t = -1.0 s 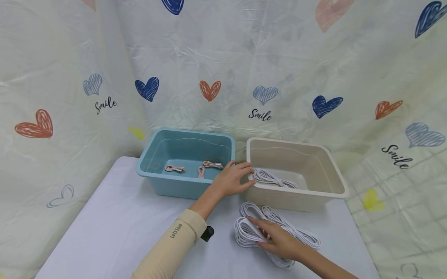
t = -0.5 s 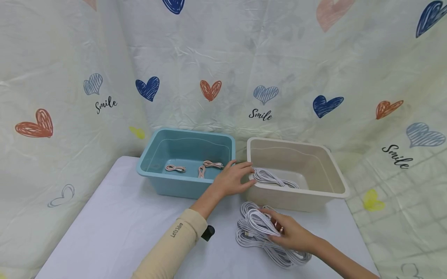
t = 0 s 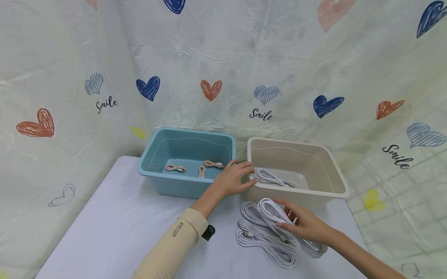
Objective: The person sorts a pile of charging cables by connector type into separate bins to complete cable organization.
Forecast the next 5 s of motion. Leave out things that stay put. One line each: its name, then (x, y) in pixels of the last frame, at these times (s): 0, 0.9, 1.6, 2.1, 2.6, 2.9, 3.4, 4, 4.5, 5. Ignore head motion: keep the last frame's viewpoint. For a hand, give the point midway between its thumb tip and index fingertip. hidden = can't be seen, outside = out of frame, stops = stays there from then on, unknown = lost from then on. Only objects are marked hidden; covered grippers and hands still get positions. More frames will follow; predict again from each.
thick coiled white cable: (291, 227) (309, 188) (313, 163) (289, 179) stops
right hand: (279, 213) (301, 175) (305, 151) (305, 146) (299, 160) (295, 172) (286, 193) (269, 216) (262, 226) (259, 230)

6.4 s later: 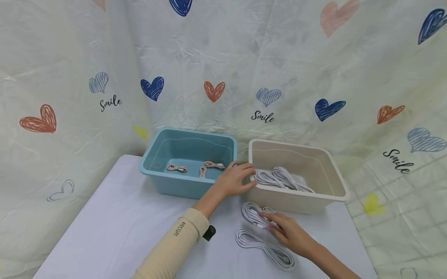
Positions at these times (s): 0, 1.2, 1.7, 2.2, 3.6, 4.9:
small coiled white cable: (275, 226) (299, 190) (307, 170) (313, 159) hidden hidden
right hand: (269, 222) (301, 188) (309, 169) (313, 154) (311, 163) (271, 209)

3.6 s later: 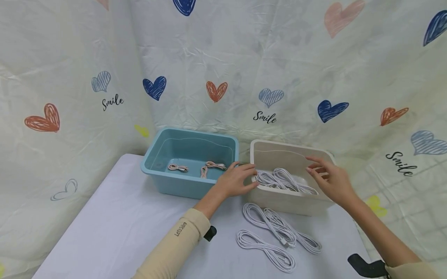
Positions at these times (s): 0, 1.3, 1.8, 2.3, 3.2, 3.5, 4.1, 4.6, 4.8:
large coiled white cable: (268, 223) (268, 223) (267, 225) (268, 229) (280, 227) (285, 228) (294, 223) (306, 212) (310, 204)
right hand: (313, 165) (272, 210) (264, 221) (265, 226) (276, 224) (280, 223) (288, 215) (296, 204) (300, 196)

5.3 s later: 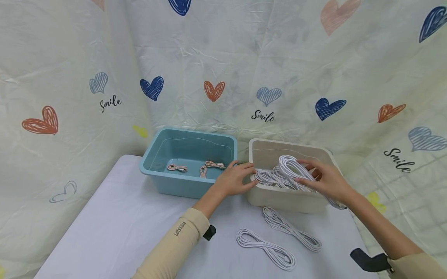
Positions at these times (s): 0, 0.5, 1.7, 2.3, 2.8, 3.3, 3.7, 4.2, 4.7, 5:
large coiled white cable: (312, 181) (303, 167) hidden hidden hidden hidden hidden hidden hidden hidden
slim coiled white cable: (292, 231) (292, 231) (292, 231) (292, 231) (292, 231) (292, 230) (291, 232) (289, 234) (290, 228) (294, 222)
right hand: (303, 171) (296, 158) (293, 174) (289, 201) (289, 217) (292, 228) (294, 233) (296, 236) (300, 232) (304, 228)

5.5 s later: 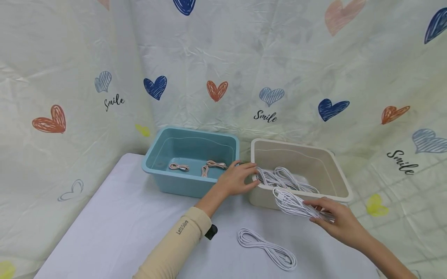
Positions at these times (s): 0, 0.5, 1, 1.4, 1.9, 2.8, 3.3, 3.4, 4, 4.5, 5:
slim coiled white cable: (302, 208) (306, 182) (308, 167) (309, 160) (284, 180) hidden hidden hidden hidden hidden hidden
right hand: (314, 213) (317, 188) (316, 171) (316, 161) (314, 161) (297, 193) (274, 217) (271, 221) (263, 239) (263, 241) (270, 235)

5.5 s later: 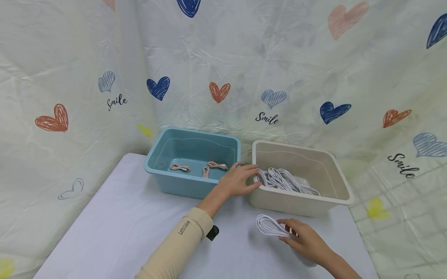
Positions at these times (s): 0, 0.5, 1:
figure-eight coiled white cable: (286, 236) (302, 221) hidden
right hand: (285, 232) (300, 216) unknown

